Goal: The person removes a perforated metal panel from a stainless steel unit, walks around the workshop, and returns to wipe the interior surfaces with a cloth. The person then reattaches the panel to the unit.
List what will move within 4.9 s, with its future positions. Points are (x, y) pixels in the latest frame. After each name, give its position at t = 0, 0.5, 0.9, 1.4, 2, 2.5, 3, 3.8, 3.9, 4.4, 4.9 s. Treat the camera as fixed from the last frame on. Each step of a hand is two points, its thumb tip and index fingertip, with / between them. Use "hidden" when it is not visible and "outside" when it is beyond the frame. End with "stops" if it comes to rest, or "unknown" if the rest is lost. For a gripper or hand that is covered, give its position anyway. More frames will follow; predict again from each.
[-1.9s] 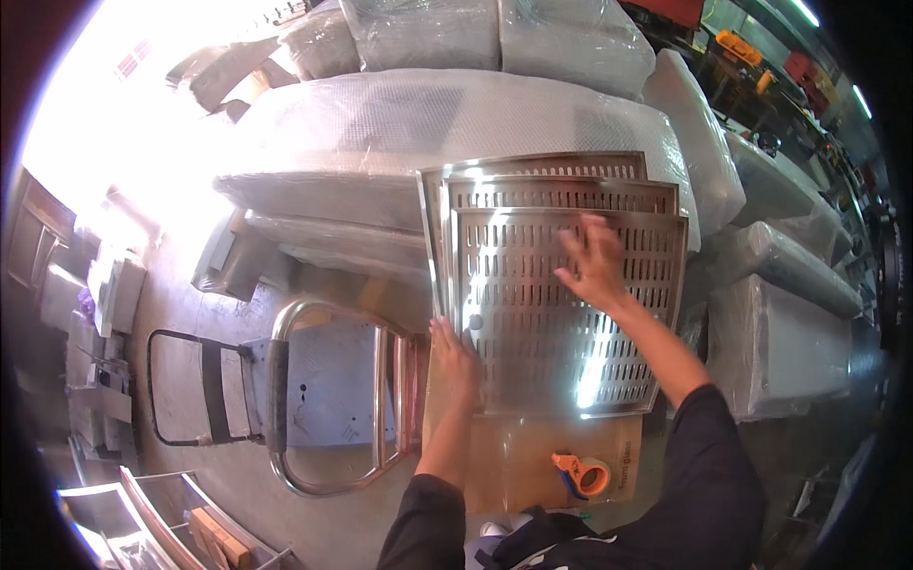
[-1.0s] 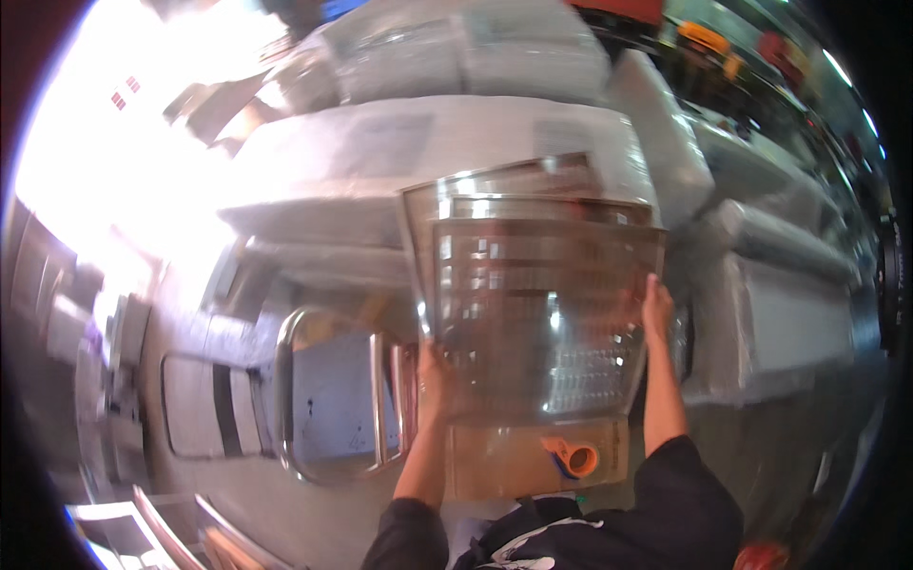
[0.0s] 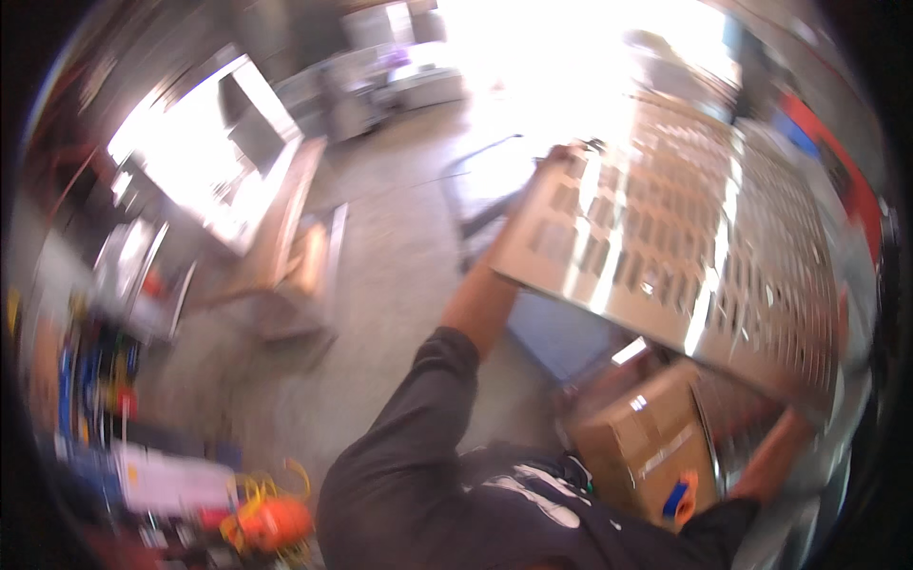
slotted stainless steel panel: (692, 249) (403, 182) (302, 164) (253, 160) (223, 173) (217, 181) (225, 207) (227, 169) (227, 169) hidden hidden
left hand: (577, 166)/(586, 146) (349, 213)/(348, 212) (274, 219)/(274, 223) (236, 201)/(232, 211) (216, 224)/(218, 235) (202, 225)/(201, 237) (215, 202)/(207, 208) (283, 254)/(284, 279) (313, 278)/(316, 300) (495, 308)/(501, 328) (543, 384)/(543, 387)
right hand: (828, 290)/(799, 291) (545, 159)/(544, 178) (384, 136)/(388, 149) (296, 131)/(303, 139) (251, 168)/(257, 172) (243, 171)/(246, 177) (248, 186)/(254, 192) (254, 210)/(260, 237) (292, 227)/(289, 261) (429, 390)/(433, 402) (532, 437)/(532, 440)

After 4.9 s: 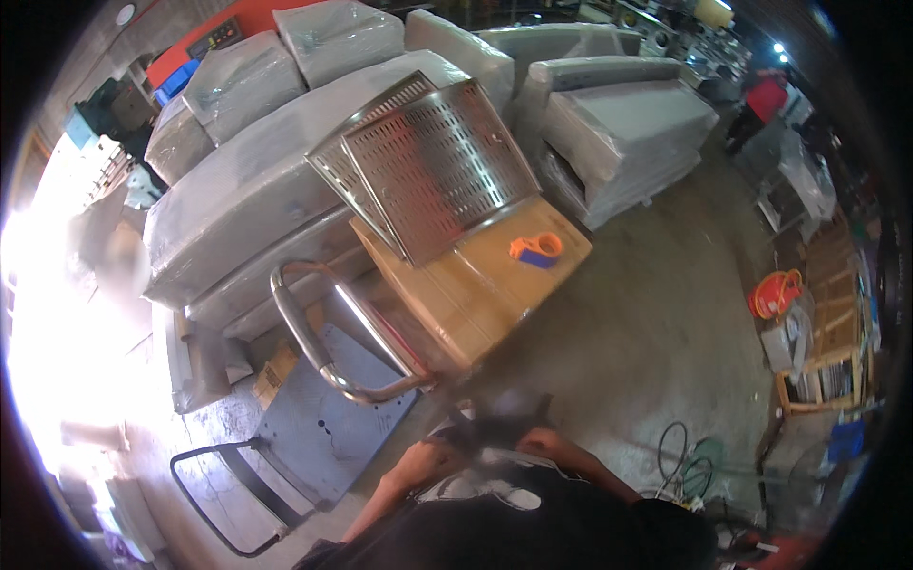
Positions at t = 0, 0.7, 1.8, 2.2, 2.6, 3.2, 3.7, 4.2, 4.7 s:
slotted stainless steel panel: (439, 168) (440, 165) (443, 165) (446, 171) (444, 172) (445, 162) (441, 166) (293, 149) (316, 500)
left hand: (462, 463)/(462, 457) (417, 234)/(396, 241) (394, 227)/(391, 237) (385, 208)/(373, 216) (383, 203)/(375, 215) (377, 185)/(374, 198) (366, 198)/(375, 203) (217, 303)/(224, 255) outside
right hand: (520, 454)/(518, 447) (516, 158)/(520, 160) (515, 134)/(521, 142) (514, 143)/(520, 149) (512, 149)/(519, 156) (521, 143)/(522, 152) (521, 140)/(512, 151) (421, 69)/(391, 77) (240, 329)/(213, 330)

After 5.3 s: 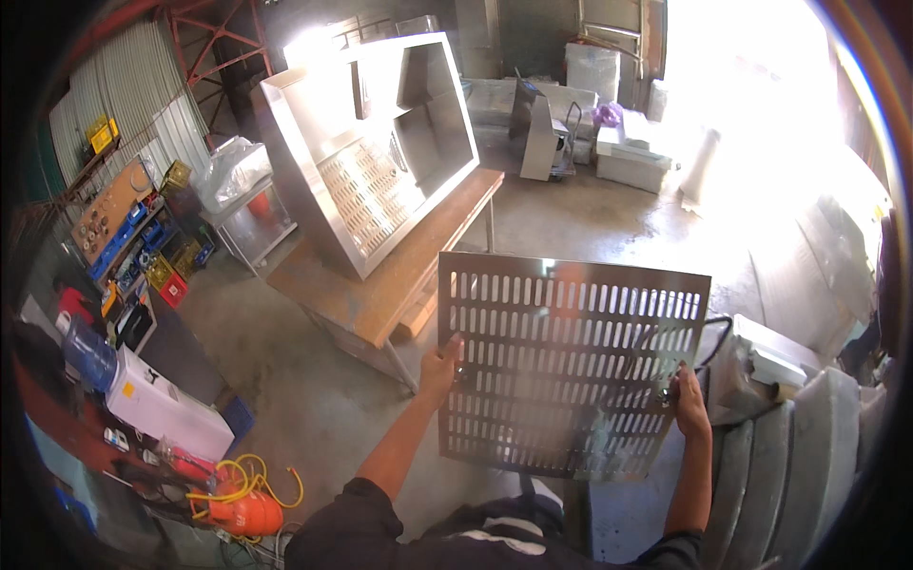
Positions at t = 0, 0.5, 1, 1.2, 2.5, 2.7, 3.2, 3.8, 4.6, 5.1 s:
slotted stainless steel panel: (564, 368) (452, 204) (422, 189) (413, 198) (328, 383) (294, 375) (329, 380) (375, 386) (385, 371) (399, 369)
left hand: (457, 335)/(460, 350) (371, 232)/(380, 245) (366, 215)/(371, 224) (370, 235)/(373, 242) (314, 492)/(321, 505) (319, 516)/(332, 527) (354, 526)/(370, 533) (261, 481)/(263, 488) (317, 506)/(328, 515) (323, 511)/(336, 516)
right hand: (683, 368)/(669, 364) (528, 180)/(527, 190) (471, 163)/(475, 174) (459, 173)/(462, 183) (361, 306)/(362, 310) (322, 349)/(335, 349) (323, 378)/(334, 375) (377, 388)/(384, 385) (395, 363)/(400, 358) (412, 362)/(412, 353)

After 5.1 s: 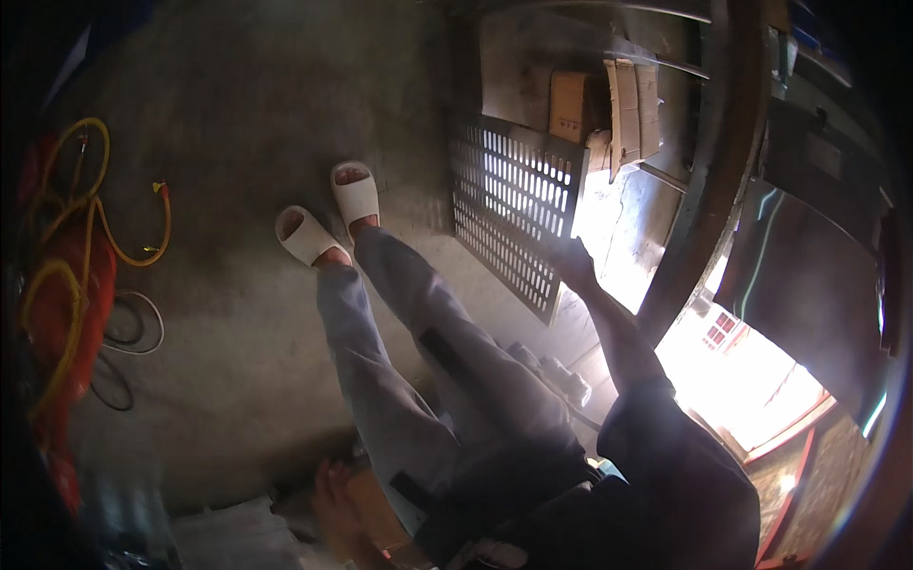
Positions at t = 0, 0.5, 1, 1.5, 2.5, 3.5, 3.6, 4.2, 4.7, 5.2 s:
slotted stainless steel panel: (514, 207) (498, 206) (489, 209) (501, 211) hidden hidden hidden hidden hidden hidden
left hand: (327, 478)/(328, 464) (297, 453)/(293, 436) (290, 440)/(287, 427) (264, 430)/(264, 415) unknown
right hand: (549, 257)/(559, 243) (527, 249)/(532, 243) (527, 240)/(538, 230) (519, 185)/(558, 161) outside unknown

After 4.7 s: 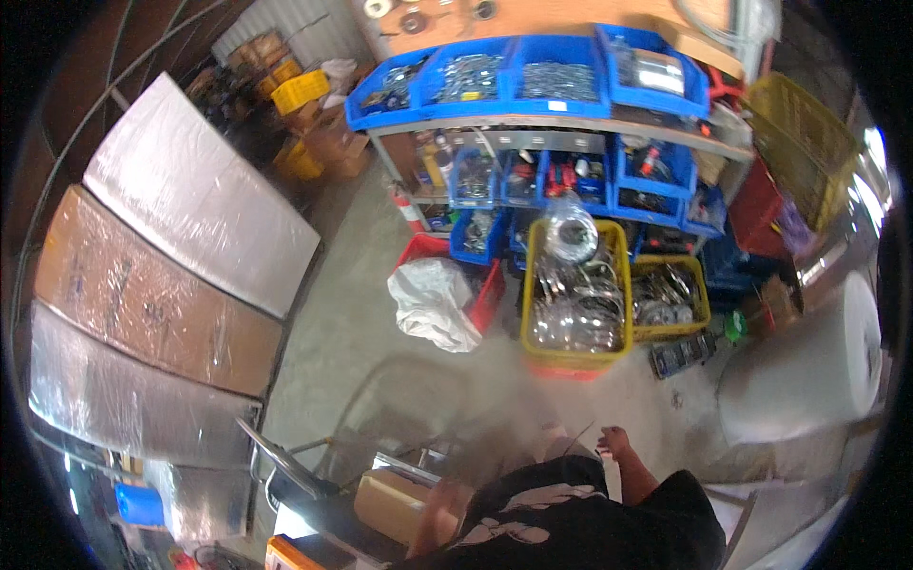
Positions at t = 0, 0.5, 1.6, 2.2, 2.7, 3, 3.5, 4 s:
left hand: (459, 485)/(461, 478) (391, 423)/(396, 427) (351, 402)/(357, 406) (425, 402)/(439, 398) (414, 377)/(419, 372) (409, 360)/(414, 355) (429, 324)/(430, 320) (454, 335)/(453, 331)
right hand: (602, 430)/(600, 431) (526, 379)/(527, 384) (386, 283)/(397, 287) (347, 327)/(352, 328) (335, 343)/(343, 341) (314, 367)/(320, 365) (329, 410)/(332, 406) (411, 464)/(410, 457)

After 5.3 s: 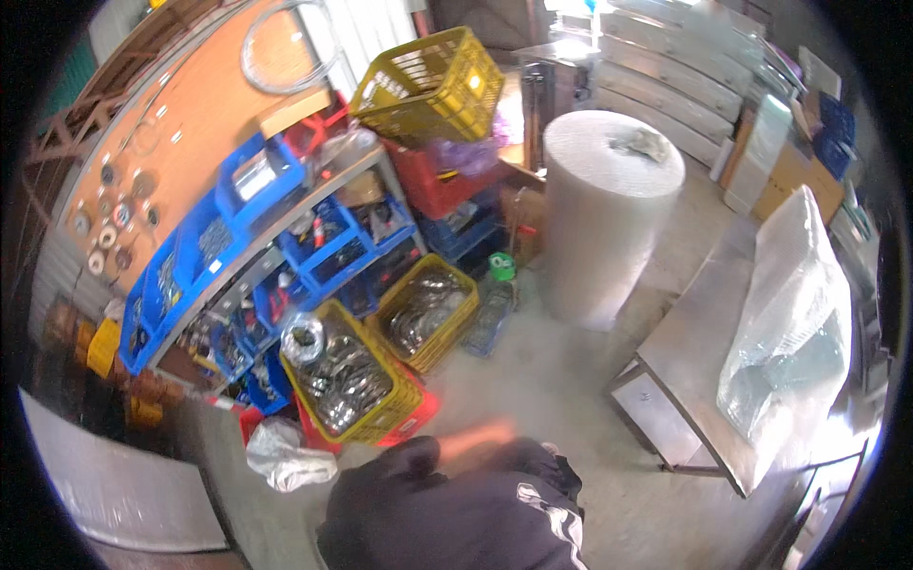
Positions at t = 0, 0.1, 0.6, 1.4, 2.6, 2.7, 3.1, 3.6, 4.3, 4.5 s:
left hand: (523, 423)/(514, 410) (579, 397)/(571, 386) (633, 485)/(632, 480) (729, 559)/(726, 554) unknown
right hand: (583, 529)/(575, 532) (611, 521)/(602, 526) (619, 558)/(615, 553) outside unknown

